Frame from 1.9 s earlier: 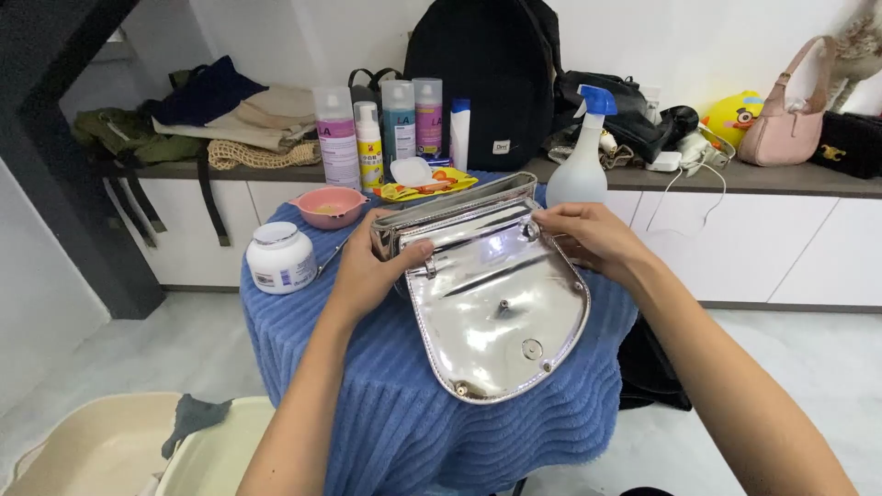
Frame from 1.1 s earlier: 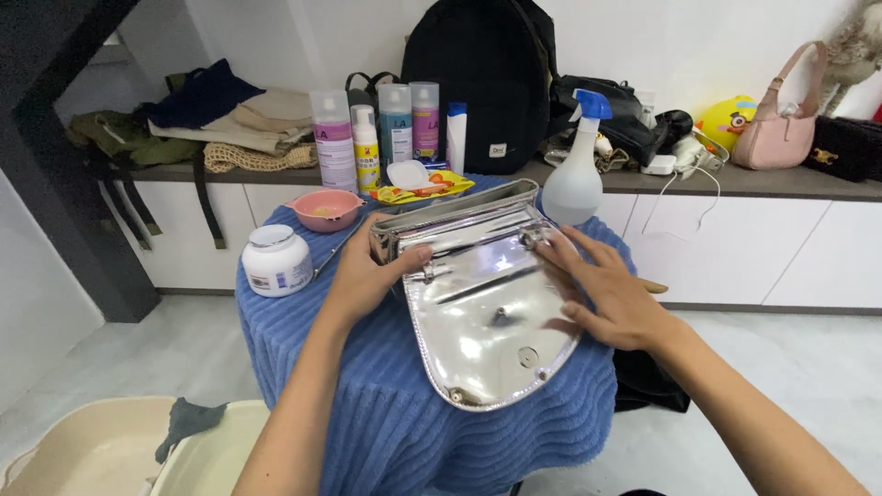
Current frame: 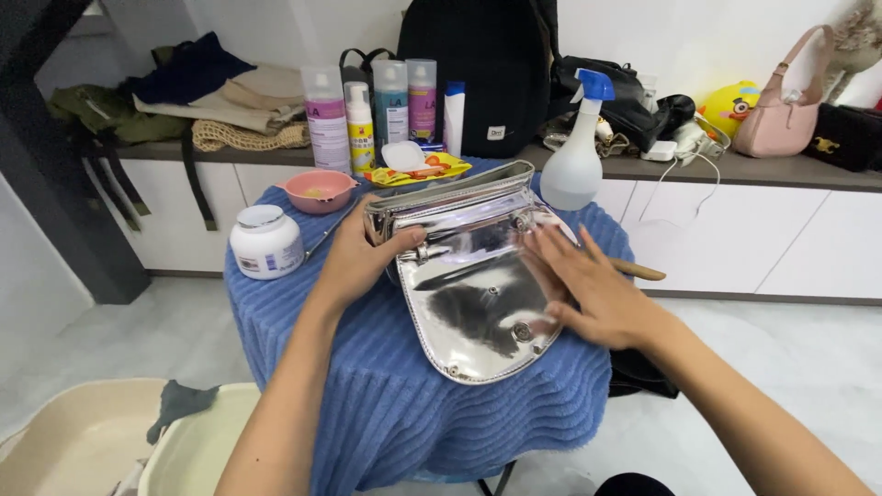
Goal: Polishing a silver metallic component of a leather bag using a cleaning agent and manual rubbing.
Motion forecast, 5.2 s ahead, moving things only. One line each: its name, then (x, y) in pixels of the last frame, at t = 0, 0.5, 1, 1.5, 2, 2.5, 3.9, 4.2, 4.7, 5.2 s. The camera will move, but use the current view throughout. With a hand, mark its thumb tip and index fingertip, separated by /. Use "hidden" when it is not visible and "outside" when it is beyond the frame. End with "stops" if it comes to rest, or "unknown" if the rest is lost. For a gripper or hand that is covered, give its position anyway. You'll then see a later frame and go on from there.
shiny silver handbag: (475, 267) (477, 269) (474, 271) (476, 267) (470, 259) (467, 259) (467, 259) (467, 257) (470, 260) (484, 244)
left hand: (429, 233)/(403, 219) (434, 236)/(406, 220) (424, 234)/(404, 214) (420, 230)/(401, 209) (429, 222)/(392, 218) (426, 222)/(391, 215) (427, 225)/(392, 217) (427, 227)/(395, 216) (428, 227)/(393, 214) (404, 229)/(386, 218)
right hand: (542, 312)/(531, 235) (520, 304)/(525, 251) (485, 386)/(481, 279) (523, 450)/(453, 370) (513, 354)/(484, 291) (519, 273)/(525, 228) (469, 243)/(495, 189) (434, 296)/(461, 234) (447, 310)/(426, 267) (288, 214)/(234, 186)

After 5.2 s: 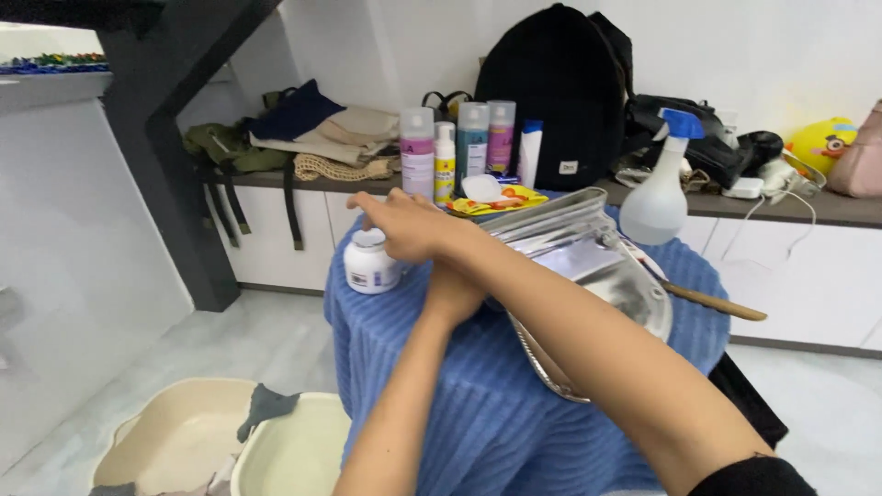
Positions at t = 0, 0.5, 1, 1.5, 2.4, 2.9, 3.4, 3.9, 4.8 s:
shiny silver handbag: (572, 273) (579, 277) (577, 276) (575, 273) (559, 293) stops
left hand: (494, 255)/(476, 244) (499, 251)/(481, 245) (502, 254)/(484, 253) (501, 255)/(485, 258) (523, 256)/(487, 234) stops
right hand: (394, 237)/(351, 211) (385, 244)/(348, 223) (384, 244)/(353, 233) (390, 221)/(346, 206) (642, 246)/(631, 200) (608, 265)/(604, 230) (579, 251)/(612, 218) (565, 252)/(601, 192) (556, 268)/(586, 215)

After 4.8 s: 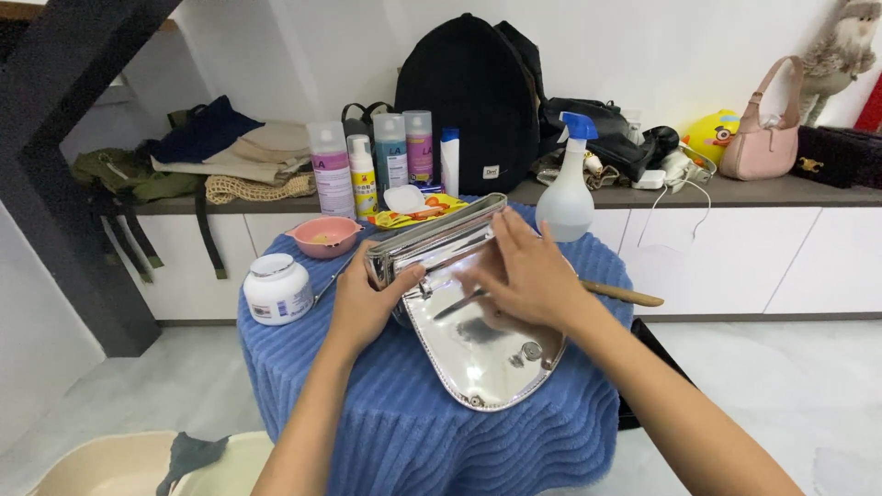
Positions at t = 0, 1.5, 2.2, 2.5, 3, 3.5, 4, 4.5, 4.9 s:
right hand: (463, 276)/(491, 220) (461, 329)/(451, 262) (431, 337)/(463, 261) (458, 289)/(503, 230) (510, 202)/(525, 201) (526, 265)/(510, 203) (531, 294)/(517, 224) (562, 214)/(560, 197) (540, 226)/(549, 210)

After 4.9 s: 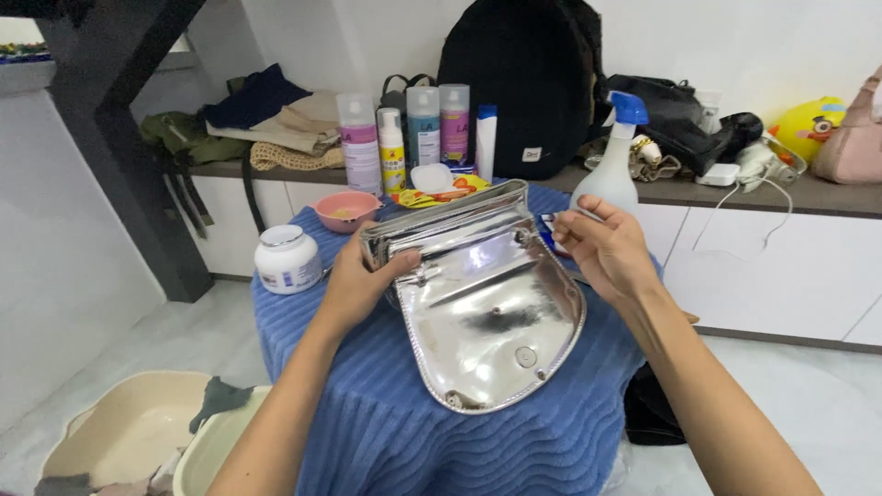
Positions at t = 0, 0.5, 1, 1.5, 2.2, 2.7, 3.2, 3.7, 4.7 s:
right hand: (562, 221)/(575, 204) (558, 227)/(577, 205) (560, 228)/(592, 215) (516, 231)/(555, 214) (566, 242)/(566, 230) (437, 226)/(502, 201) (416, 242)/(472, 216) (565, 171)/(540, 198) (453, 361)/(460, 296)

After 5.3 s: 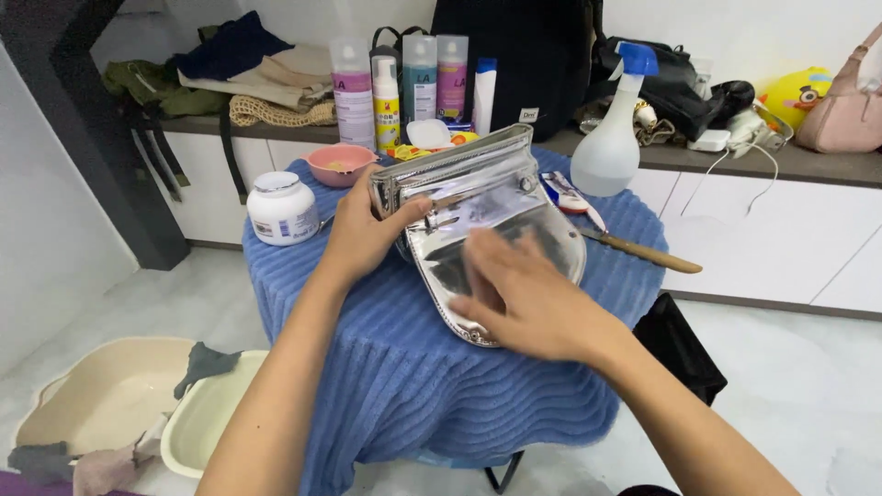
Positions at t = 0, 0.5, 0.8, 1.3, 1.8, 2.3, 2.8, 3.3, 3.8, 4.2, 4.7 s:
left hand: (434, 200)/(404, 187) (433, 202)/(403, 191) (434, 201)/(402, 187) (431, 207)/(405, 180) (415, 200)/(385, 180) (412, 191)/(368, 168) (403, 191)/(374, 185) (405, 193)/(377, 178) (414, 191)/(370, 174) stops
right hand: (477, 275)/(493, 234) (533, 247)/(524, 216) (595, 181)/(595, 152) (626, 293)/(545, 266) (563, 233)/(556, 181) (495, 334)/(491, 247) (548, 362)/(493, 311) (561, 312)/(531, 254) (519, 258)/(540, 214) (519, 226)/(539, 195) (528, 229)/(530, 215)

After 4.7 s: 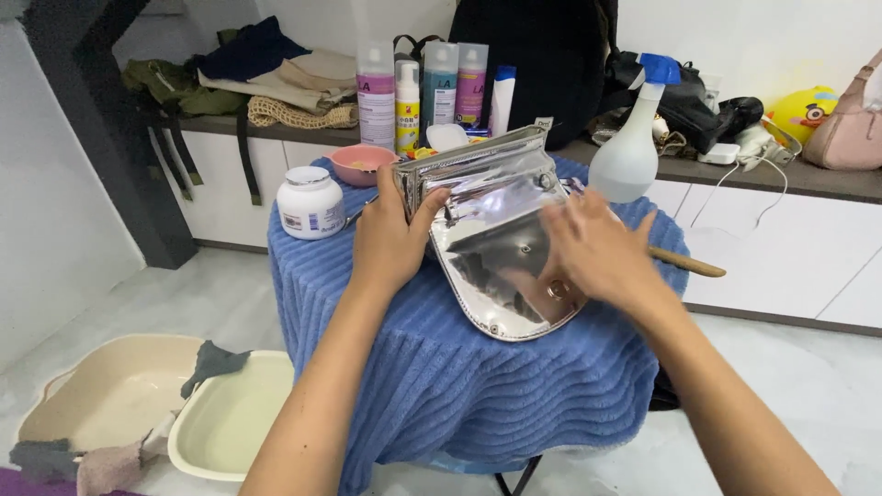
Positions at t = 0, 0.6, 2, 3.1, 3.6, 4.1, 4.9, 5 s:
shiny silver handbag: (499, 227) (496, 230) (498, 228) (499, 226) (499, 227) (502, 227) (521, 233) (523, 235)
left hand: (449, 189)/(404, 175) (449, 190)/(406, 183) (449, 188)/(411, 189) (431, 184)/(413, 189) (422, 178)/(412, 185) (424, 176)/(413, 185) (521, 329)/(517, 295) (521, 330)/(519, 306)
right hand: (556, 230)/(556, 217) (495, 224)/(542, 207) (493, 224)/(495, 194) (488, 183)/(519, 150) (456, 199)/(501, 156) (447, 235)/(464, 168) (619, 184)/(618, 167) (619, 184)/(619, 170)

